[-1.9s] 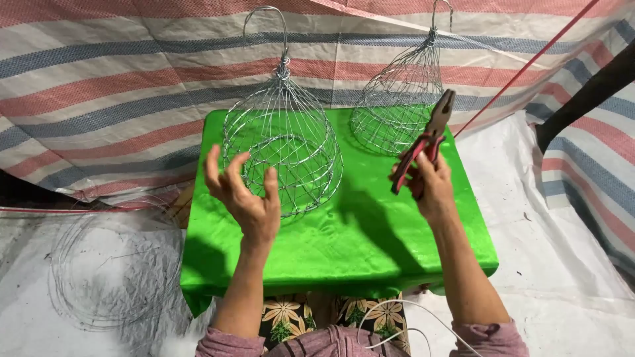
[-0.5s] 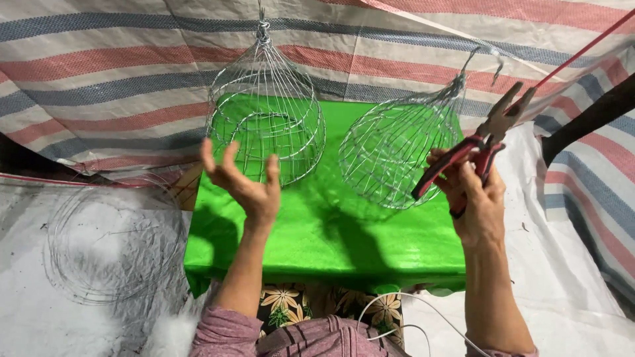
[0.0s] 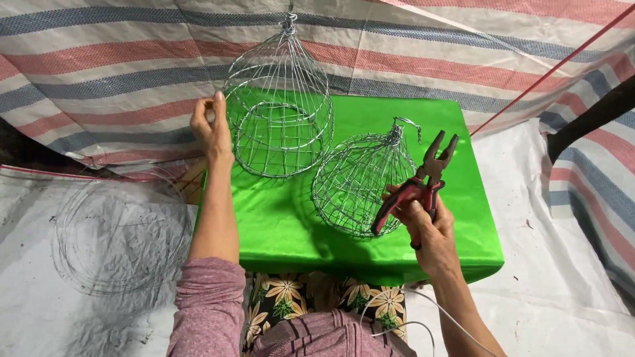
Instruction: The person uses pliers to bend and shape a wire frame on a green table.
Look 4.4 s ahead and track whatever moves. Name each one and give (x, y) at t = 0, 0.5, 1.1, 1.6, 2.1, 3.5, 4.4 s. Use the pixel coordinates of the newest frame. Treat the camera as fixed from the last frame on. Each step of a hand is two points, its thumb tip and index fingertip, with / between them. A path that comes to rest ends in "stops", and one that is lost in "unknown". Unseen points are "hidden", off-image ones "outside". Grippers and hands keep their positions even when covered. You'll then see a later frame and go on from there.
red and black pliers: (424, 183) (435, 193) (457, 218) (444, 233) (405, 232) (383, 230) (393, 214)
teardrop wire cage with hook: (363, 182) (366, 182) (366, 182) (369, 185) (336, 184) stops
wire cage with wide opening: (278, 109) (278, 98) (270, 84) stops
left hand: (219, 96)/(224, 106) (229, 75)/(226, 90) (283, 135)/(278, 128) (351, 169)/(345, 174) (310, 151)/(307, 145) (364, 155)/(341, 132) (363, 155)/(341, 132)
right hand: (414, 202)/(409, 193) (422, 209)/(412, 194) (452, 239)/(445, 227) (439, 256)/(431, 246) (408, 256)/(397, 253) (388, 252)/(375, 242) (401, 230)/(392, 232)

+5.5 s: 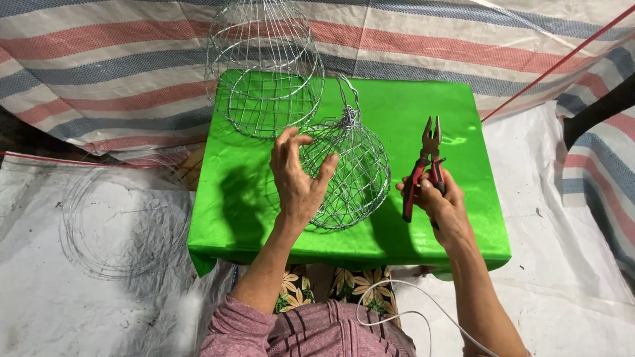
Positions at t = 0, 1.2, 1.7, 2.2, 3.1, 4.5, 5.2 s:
red and black pliers: (428, 167) (397, 190) (396, 225) (387, 212) (399, 206) (371, 221) (376, 220)
left hand: (334, 155)/(310, 142) (335, 127)/(330, 115) (336, 186)/(314, 164) (343, 183)/(323, 172) (347, 185)/(326, 177) (329, 181)/(325, 177) (331, 180)/(325, 176)
right hand: (425, 183)/(423, 178) (395, 205)/(393, 199) (396, 244)/(387, 240) (392, 231)/(380, 219) (405, 222)/(402, 228) (379, 242)/(365, 228) (386, 241)/(371, 228)

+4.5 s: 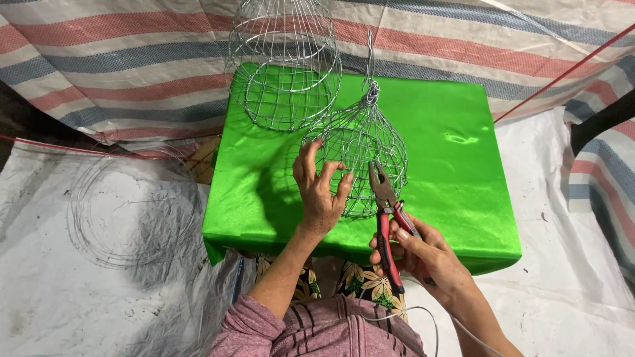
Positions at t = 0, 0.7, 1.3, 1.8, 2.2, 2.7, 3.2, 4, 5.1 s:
red and black pliers: (389, 213) (395, 212) (378, 220) (394, 222) (435, 221) (397, 227) (388, 220) stops
left hand: (348, 172)/(343, 169) (349, 172)/(343, 169) (348, 174)/(342, 167) (349, 175)/(341, 161) (334, 183)/(320, 169) (352, 199)/(341, 186) (349, 197)/(341, 190) (354, 194)/(341, 189) (357, 194)/(341, 193)
right hand: (397, 234)/(382, 220) (404, 233)/(388, 220) (384, 240)/(371, 230) (404, 246)/(388, 231) (434, 247)/(427, 236) (406, 248)/(410, 252) (404, 242)/(408, 247) (397, 236)/(401, 232) (402, 234)/(404, 217)

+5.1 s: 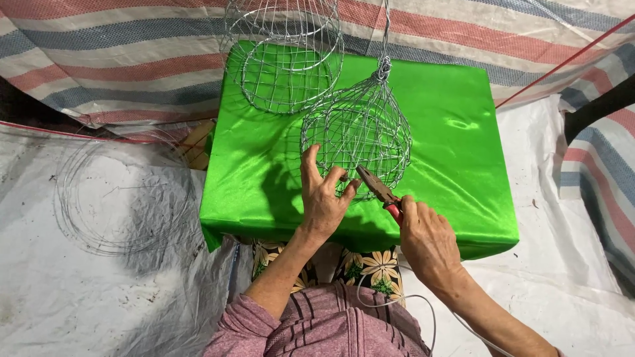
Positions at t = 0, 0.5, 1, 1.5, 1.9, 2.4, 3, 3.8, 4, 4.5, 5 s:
red and black pliers: (390, 201) (409, 206) (403, 209) (384, 214) (380, 205) (381, 203) (419, 209) (458, 180) (451, 185) (422, 200) (403, 192)
left hand: (359, 179)/(343, 178) (351, 166)/(337, 174) (337, 156)/(326, 163) (351, 174)/(342, 169) (357, 174)/(344, 177) (361, 171)/(345, 177) (343, 158)/(326, 148) (312, 127)/(315, 148) (323, 104)/(327, 124) (323, 116)/(320, 115) (373, 152)/(349, 116)
right hand: (404, 220)/(406, 203) (406, 231)/(403, 228) (407, 227)/(402, 223) (394, 231)/(379, 223) (391, 223)/(379, 215) (384, 218)/(378, 217) (431, 226)/(418, 223) (456, 195)/(449, 185) (451, 203)/(446, 189) (423, 221)/(416, 211) (411, 207)/(401, 206)

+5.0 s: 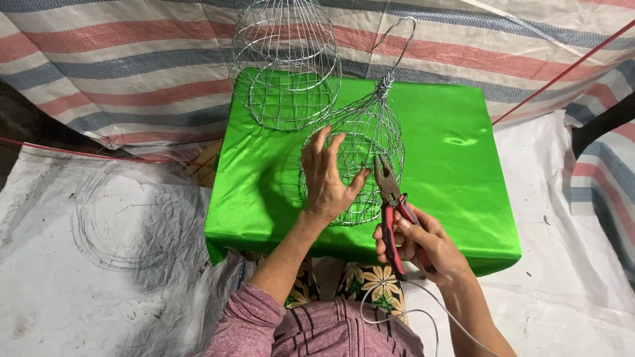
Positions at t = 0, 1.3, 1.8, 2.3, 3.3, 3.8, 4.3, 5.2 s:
red and black pliers: (394, 206) (372, 204) (373, 202) (370, 199) (418, 193) (413, 194) (401, 184) (420, 179)
left hand: (366, 168)/(343, 135) (348, 160)/(342, 157) (349, 157)/(341, 160) (347, 157)/(341, 159) (342, 161)/(331, 147) (369, 140)/(344, 109) (378, 141)/(350, 109) (377, 140)/(352, 110)
right hand: (401, 221)/(393, 220) (384, 218)/(371, 214) (378, 217)/(369, 213) (375, 211)/(366, 211) (415, 210)/(411, 203) (411, 210)/(408, 208) (399, 197)/(396, 195) (422, 195)/(419, 193)

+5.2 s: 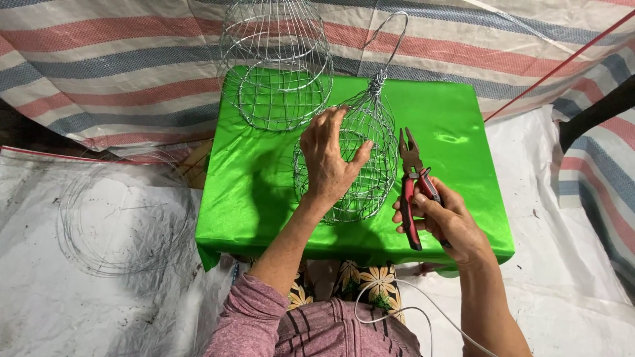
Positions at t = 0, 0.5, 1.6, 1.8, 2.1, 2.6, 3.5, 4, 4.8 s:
red and black pliers: (416, 180) (406, 166) (433, 172) (430, 161) (425, 157) (426, 153) (371, 231) (358, 227) (355, 225)
teardrop wire cage with hook: (348, 160) (347, 160) (347, 159) (348, 158) (353, 159) (359, 147) stops
left hand: (371, 141)/(345, 111) (371, 142)/(346, 111) (314, 163)/(302, 159) (315, 165)/(310, 171) (316, 155)/(313, 163) (311, 120)/(310, 124) (328, 187)/(328, 183) (331, 190)/(326, 192) (332, 190)/(324, 193)
right hand: (418, 197)/(414, 194) (406, 180)/(404, 181) (430, 185)/(429, 178) (425, 170)/(427, 167) (421, 166)/(423, 165) (421, 165)/(423, 164) (382, 247)/(374, 245) (368, 242)/(360, 240) (356, 241)/(355, 237)

